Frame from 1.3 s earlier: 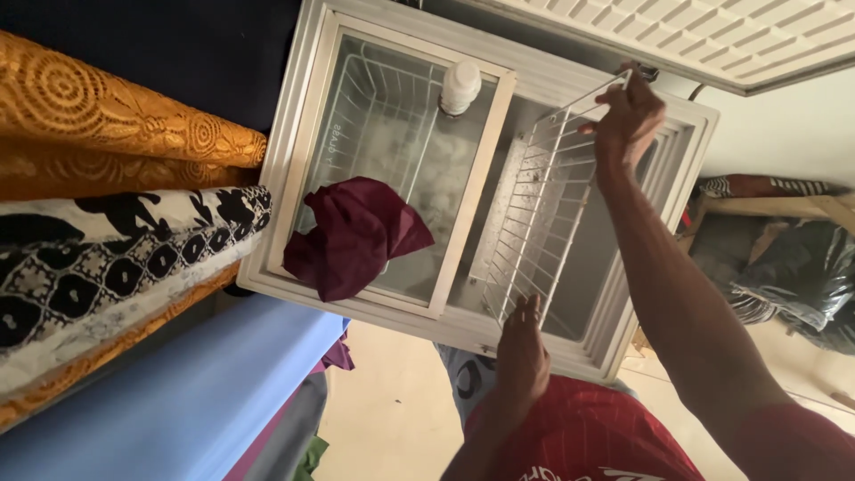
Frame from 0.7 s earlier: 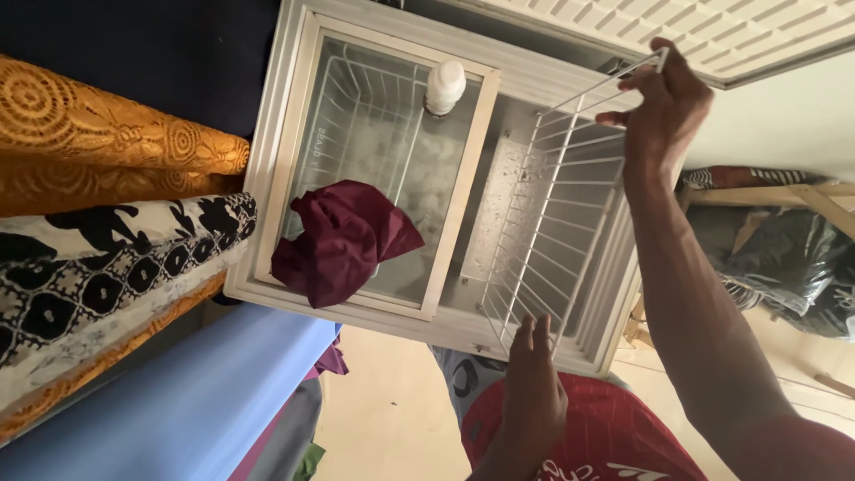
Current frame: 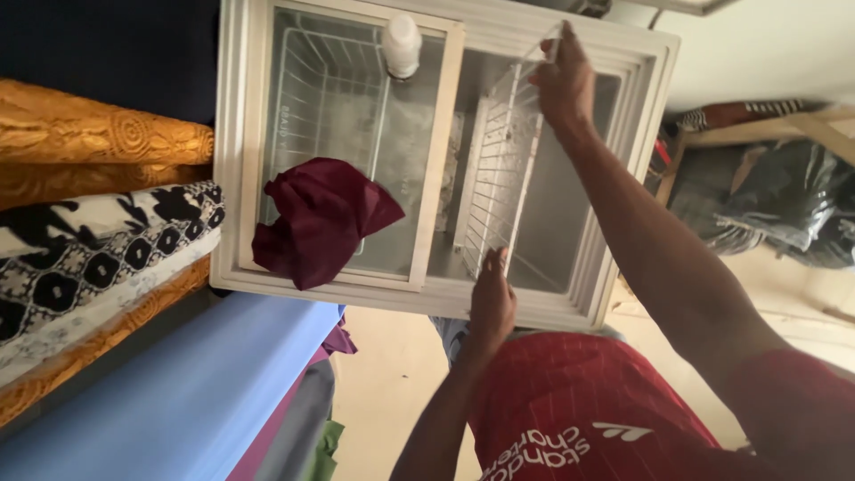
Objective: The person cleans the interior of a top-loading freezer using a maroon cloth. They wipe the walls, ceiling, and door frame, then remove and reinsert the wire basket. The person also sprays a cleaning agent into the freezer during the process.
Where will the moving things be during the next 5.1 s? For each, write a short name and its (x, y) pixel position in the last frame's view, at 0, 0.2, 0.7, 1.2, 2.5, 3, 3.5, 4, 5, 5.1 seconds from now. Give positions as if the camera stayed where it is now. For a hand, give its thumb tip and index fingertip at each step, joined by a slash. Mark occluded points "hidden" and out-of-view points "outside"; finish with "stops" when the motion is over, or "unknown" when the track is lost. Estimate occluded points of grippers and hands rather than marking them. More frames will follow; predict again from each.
white wire divider rack: (505, 163) (515, 166) (533, 170) (542, 175) (536, 170) (533, 170) (525, 168) (528, 166) (534, 169) (534, 169)
left hand: (505, 281)/(501, 247) (506, 274)/(504, 242) (521, 273)/(519, 259) (526, 267)/(522, 261) (521, 260)/(517, 254) (519, 261)/(515, 252) (511, 259)/(509, 251) (515, 258)/(510, 253) stops
right hand: (546, 66)/(567, 24) (545, 90)/(567, 43) (536, 153)/(551, 122) (534, 202)/(544, 177) (528, 195)/(530, 185) (528, 196)/(528, 187) (520, 195)/(520, 187) (524, 196)/(524, 188) stops

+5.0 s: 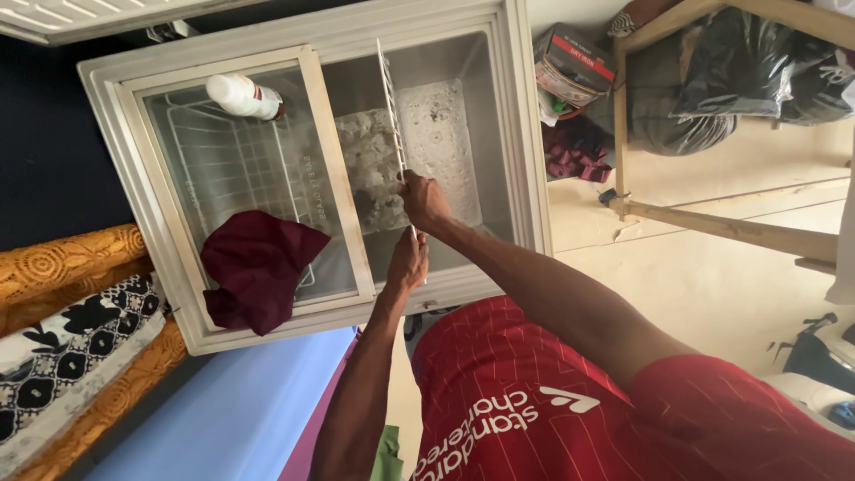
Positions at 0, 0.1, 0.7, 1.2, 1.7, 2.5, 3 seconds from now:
white wire divider rack: (399, 158) (399, 158) (399, 156) (401, 155) (402, 152) (401, 163) (381, 169)
left hand: (425, 243)/(421, 238) (425, 243)/(421, 237) (426, 243)/(421, 237) (426, 242)/(422, 234) (427, 240)/(422, 233) (426, 233)/(421, 226) (366, 236)/(352, 220)
right hand: (401, 185)/(401, 176) (400, 185)/(401, 176) (400, 184)/(401, 177) (400, 182)/(402, 176) (403, 182)/(403, 176) (415, 203)/(423, 183) (378, 203)/(379, 190)

